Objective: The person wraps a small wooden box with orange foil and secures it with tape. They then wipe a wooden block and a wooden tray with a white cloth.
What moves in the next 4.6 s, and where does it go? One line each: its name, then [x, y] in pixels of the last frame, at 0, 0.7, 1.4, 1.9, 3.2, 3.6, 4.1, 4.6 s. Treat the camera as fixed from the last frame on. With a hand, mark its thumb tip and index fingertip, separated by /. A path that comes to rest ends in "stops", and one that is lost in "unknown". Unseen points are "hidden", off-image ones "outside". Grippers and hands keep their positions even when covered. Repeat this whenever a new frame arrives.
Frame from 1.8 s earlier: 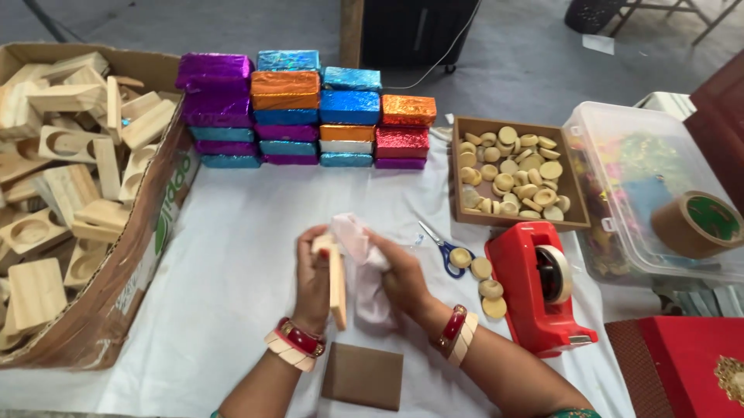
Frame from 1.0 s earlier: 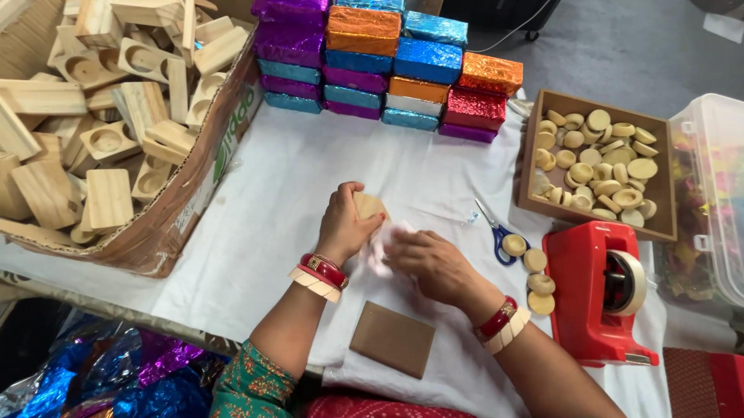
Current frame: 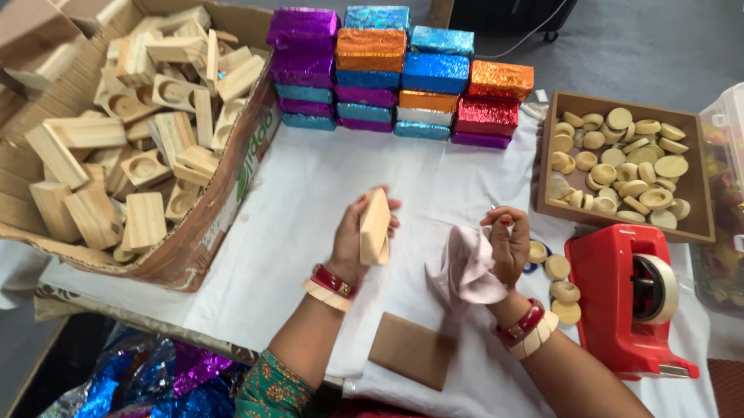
wooden box with swivel lid: [374, 226] [425, 276] [401, 277] [386, 278] [398, 268] [372, 251] [376, 256] [381, 261]
white cloth: [467, 267] [464, 252] [391, 252] [412, 238] [419, 261] [456, 282] [415, 252] [424, 233]
left hand: [371, 202]/[385, 192] [426, 236]/[456, 224] [397, 212]/[431, 210] [388, 212]/[424, 218] [392, 254]/[408, 224] [352, 217]/[389, 207] [380, 208]/[412, 217] [382, 218]/[416, 223]
right hand: [497, 228]/[490, 226] [479, 213]/[489, 172] [409, 264]/[404, 235] [423, 263]/[422, 236] [422, 284]/[406, 271] [451, 275]/[430, 249] [438, 258]/[416, 229] [418, 265]/[412, 243]

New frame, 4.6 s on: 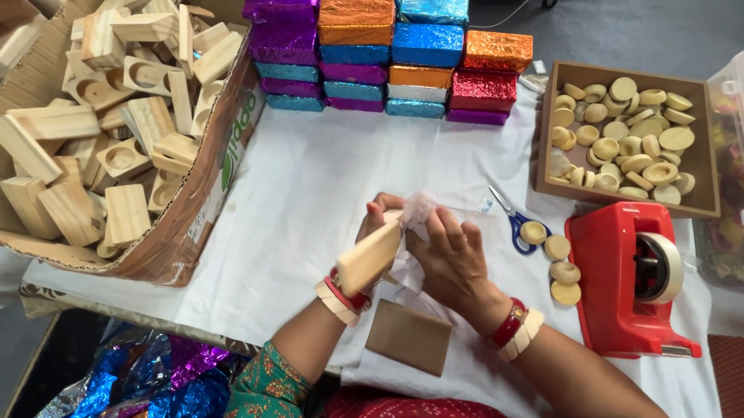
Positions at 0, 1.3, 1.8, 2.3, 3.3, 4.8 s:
wooden box with swivel lid: [374, 252] [366, 230] [321, 207] stops
white cloth: [418, 221] [434, 258] [448, 217] [426, 208] [387, 192] [419, 208]
small round wooden cup: [532, 232] [532, 232] [532, 232] [532, 232] [548, 223] [402, 193]
left hand: [372, 207]/[410, 211] [343, 182]/[370, 185] [282, 151]/[285, 148] [518, 269]/[528, 256] [538, 236]/[539, 219] [407, 201]/[410, 186]
right hand: [413, 255]/[406, 232] [451, 245]/[439, 242] [475, 205]/[456, 210] [421, 213]/[415, 209] [401, 218]/[410, 194] [413, 214]/[409, 195]

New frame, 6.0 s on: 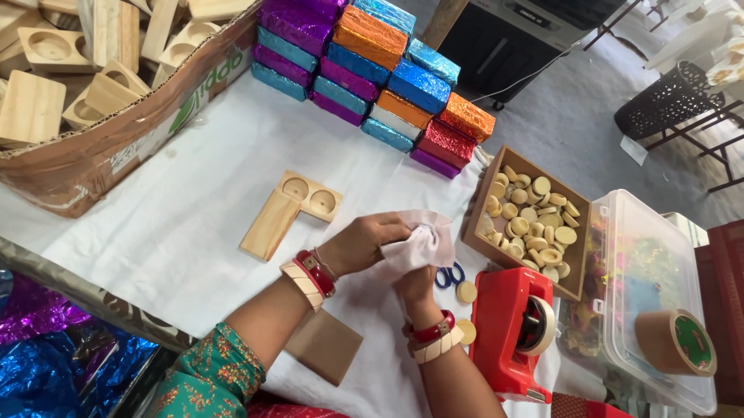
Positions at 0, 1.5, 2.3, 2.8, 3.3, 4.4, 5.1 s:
white cloth: [418, 244] [399, 235] [428, 232] [426, 235] [430, 239] [419, 239] [420, 245]
small round wooden cup: hidden [356, 205] [345, 203] [338, 201] stops
left hand: [402, 246]/[413, 234] [352, 199]/[355, 192] [368, 211]/[367, 205] [389, 230]/[401, 215] [413, 248]/[420, 240] [410, 236]/[416, 211] [407, 228]/[413, 220]
right hand: [423, 245]/[410, 227] [419, 234]/[413, 223] [440, 232]/[441, 219] [437, 234]/[440, 221] [430, 241]/[440, 223] [423, 244]/[420, 232] [419, 245]/[423, 236]

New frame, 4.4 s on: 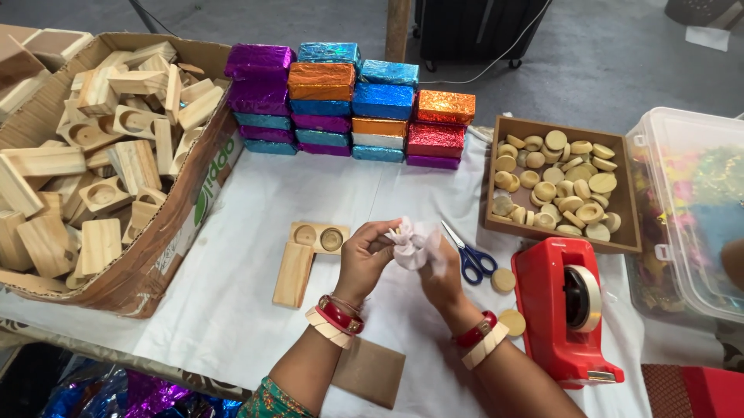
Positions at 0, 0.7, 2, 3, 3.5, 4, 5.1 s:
wooden box with swivel lid: [306, 253] [306, 253] [306, 253] [306, 253] [306, 253] [333, 250] [373, 250]
white cloth: [414, 246] [410, 252] [415, 249] [413, 244] [411, 244] [408, 247] [399, 273]
left hand: [402, 247]/[401, 221] [398, 240]/[404, 230] [313, 239]/[311, 216] [321, 231]/[322, 227] [316, 251]/[318, 225] [310, 277]/[351, 234] [373, 270]/[344, 203]
right hand: [420, 250]/[412, 239] [410, 253]/[411, 244] [423, 243]/[408, 237] [420, 246]/[406, 241] [416, 242]/[404, 235] [413, 245]/[401, 237] [411, 269]/[398, 257]

